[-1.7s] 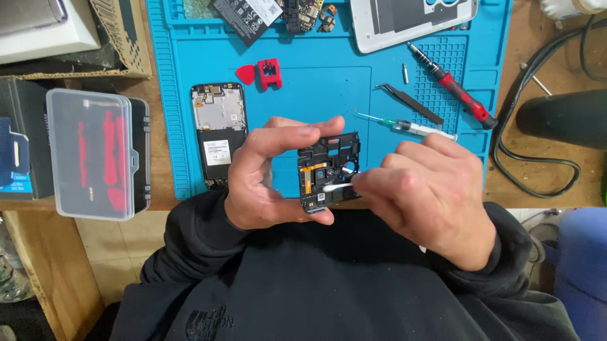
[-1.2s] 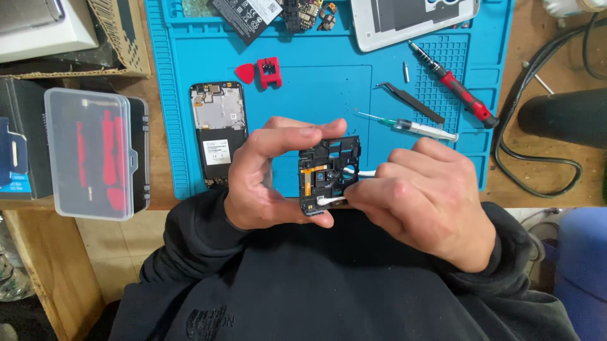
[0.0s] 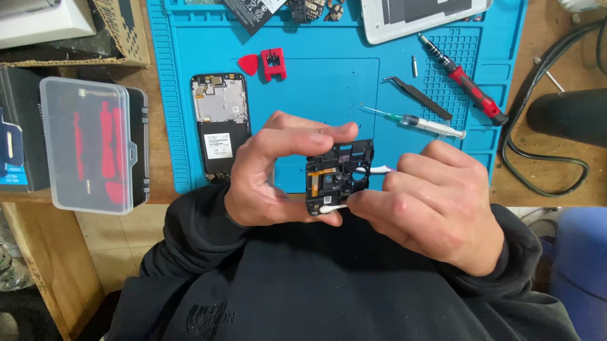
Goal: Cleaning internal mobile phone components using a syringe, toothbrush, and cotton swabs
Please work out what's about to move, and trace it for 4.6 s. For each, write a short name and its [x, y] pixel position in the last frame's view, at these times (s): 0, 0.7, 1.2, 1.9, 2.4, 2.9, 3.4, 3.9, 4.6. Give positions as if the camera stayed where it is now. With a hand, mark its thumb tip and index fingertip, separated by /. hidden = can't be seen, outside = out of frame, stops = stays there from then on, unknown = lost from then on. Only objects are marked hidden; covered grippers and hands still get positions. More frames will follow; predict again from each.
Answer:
white cotton swab: [345, 206] [411, 203] [367, 202] [360, 201] [359, 196] [350, 206] [377, 203] [355, 193] [353, 196]
left hand: [338, 226]/[323, 146] [332, 225]/[310, 144] [328, 229]/[308, 142] [330, 229]/[313, 141] [337, 229]/[322, 145] [343, 230]/[328, 149] stops
right hand: [361, 207]/[359, 193] [426, 194]/[429, 187] [382, 209]/[377, 191] [375, 201]/[370, 188] [373, 200]/[374, 184] [367, 210]/[364, 195] [392, 207]/[389, 189] [367, 196]/[371, 180] [368, 199]/[367, 184]

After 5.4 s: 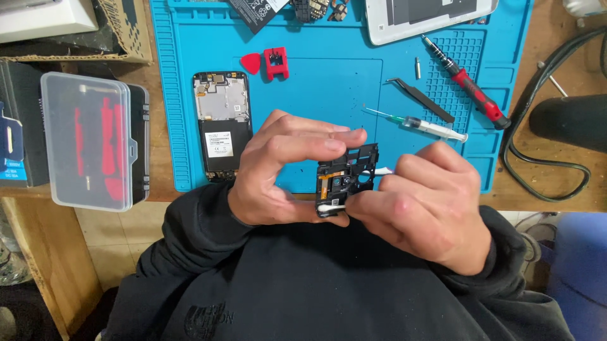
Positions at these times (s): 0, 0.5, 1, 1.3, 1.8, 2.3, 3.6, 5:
white cotton swab: [342, 207] [349, 179] [354, 186] [356, 194] [347, 198] [362, 207] [348, 172] [371, 166]
left hand: [350, 220]/[336, 150] [350, 225]/[340, 154] [352, 223]/[342, 151] [359, 221]/[344, 149] [356, 221]/[344, 144] [348, 232]/[335, 150] [349, 230]/[339, 150] [355, 225]/[346, 152]
right hand: [361, 209]/[355, 195] [363, 166]/[369, 170] [374, 187]/[369, 176] [377, 190]/[376, 188] [371, 195]/[366, 189] [376, 208]/[379, 199] [371, 169]/[367, 165] [380, 173]/[390, 161]

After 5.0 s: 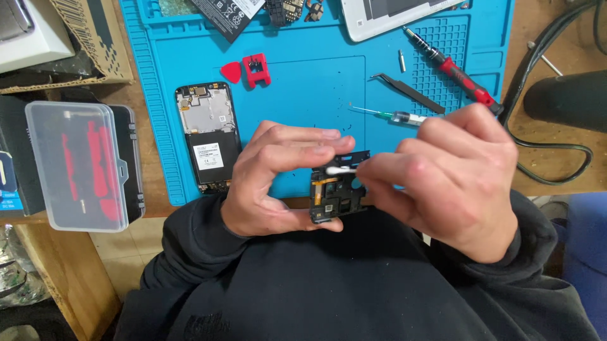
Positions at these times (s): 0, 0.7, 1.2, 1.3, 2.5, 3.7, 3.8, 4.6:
black plastic phone midframe with orange flex cable: [339, 188] [333, 187] [334, 187] [332, 186] [334, 180] [333, 179] [333, 179] [334, 173]
white cotton swab: [353, 170] [387, 146] [342, 173] [354, 169] [361, 169] [367, 180] [361, 183] [381, 176]
left hand: [343, 231]/[326, 159] [336, 234]/[316, 154] [337, 233]/[320, 150] [336, 233]/[317, 152] [343, 223]/[317, 151] [340, 226]/[316, 149] [341, 226]/[315, 150] [347, 217]/[319, 145]
right hand: [361, 178]/[373, 164] [398, 140]/[406, 145] [358, 171]/[360, 164] [362, 167]/[373, 159] [375, 168]/[377, 162] [379, 180]/[380, 169] [368, 182]/[375, 171] [391, 173]/[379, 170]

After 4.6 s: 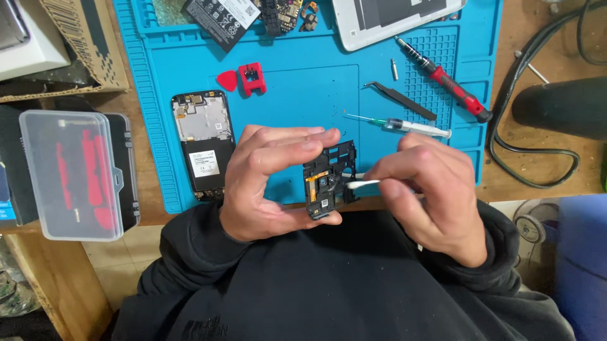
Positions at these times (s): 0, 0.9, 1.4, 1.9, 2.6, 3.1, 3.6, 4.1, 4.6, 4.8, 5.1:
black plastic phone midframe with orange flex cable: [329, 179] [331, 179] [334, 181] [330, 191] [331, 184] [332, 192] [328, 178] [319, 185] [319, 187] [319, 186] [325, 185]
white cotton swab: [376, 182] [338, 181] [353, 186] [346, 187] [388, 176] [369, 187] [381, 232] [405, 232] [371, 229] [376, 232] [378, 214]
left hand: [343, 223]/[315, 152] [343, 214]/[323, 151] [346, 215]/[321, 163] [338, 237]/[312, 156] [344, 227]/[316, 159] [349, 203]/[336, 169] [343, 207]/[320, 159] [335, 230]/[303, 158] [334, 229]/[304, 165] [333, 230]/[303, 165] [338, 218]/[312, 171]
right hand: [385, 178]/[374, 175] [346, 178]/[357, 173] [361, 174]/[366, 182] [351, 183]/[354, 180] [383, 172]/[373, 163] [337, 193]/[350, 191] [357, 234]/[368, 242] [370, 245]/[371, 244] [326, 227]/[313, 205] [340, 222]/[321, 210] [330, 209]/[337, 194]

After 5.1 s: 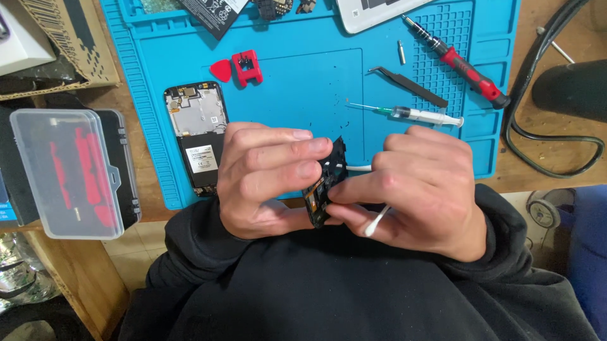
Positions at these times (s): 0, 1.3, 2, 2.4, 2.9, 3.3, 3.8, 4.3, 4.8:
black plastic phone midframe with orange flex cable: [324, 184] [308, 195] [311, 200] [311, 199] [313, 198] [314, 200] [318, 198] [316, 200] [324, 195]
white cotton swab: [381, 215] [428, 186] [366, 213] [354, 218] [356, 218] [460, 216] [342, 209] [364, 201] [361, 195]
left hand: [339, 219]/[310, 170] [325, 246]/[281, 160] [334, 250]/[294, 174] [333, 245]/[292, 178] [334, 243]/[295, 176] [328, 251]/[290, 173] [329, 247]/[295, 174] [328, 249]/[290, 171] [336, 242]/[302, 168]
right hand: [330, 211]/[337, 193] [406, 196]/[384, 197] [335, 215]/[336, 204] [320, 211]/[324, 201] [321, 203]/[325, 198] [458, 223]/[428, 216] [349, 214]/[376, 208] [375, 202]/[365, 189] [367, 196]/[367, 183]

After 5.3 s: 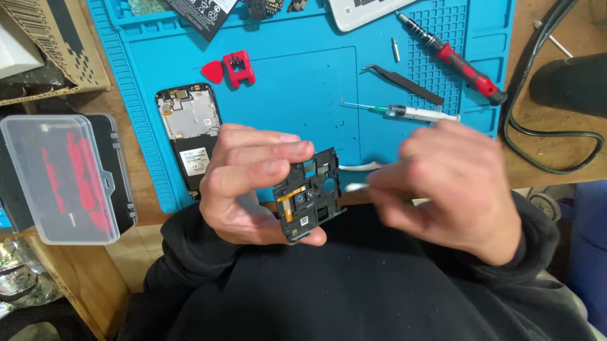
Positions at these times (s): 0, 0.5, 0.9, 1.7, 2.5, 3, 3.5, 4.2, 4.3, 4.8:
white cotton swab: [365, 186] [347, 204] [361, 172] [336, 176] [370, 161] [334, 193] [349, 177] [388, 165] [377, 170] [354, 219]
left hand: [325, 242]/[280, 170] [328, 246]/[292, 173] [329, 241]/[292, 169] [326, 243]/[294, 157] [323, 243]/[287, 159] [325, 245]/[290, 161] [323, 240]/[284, 159] [321, 239]/[281, 161] [323, 241]/[283, 162] [332, 246]/[295, 171]
right hand: [370, 178]/[382, 187] [357, 211]/[361, 198] [357, 177]/[368, 155] [333, 183]/[343, 170] [360, 160]/[368, 152] [340, 194]/[345, 181] [355, 177]/[353, 173] [380, 181]/[375, 167] [365, 189]/[369, 170] [326, 214]/[338, 209]

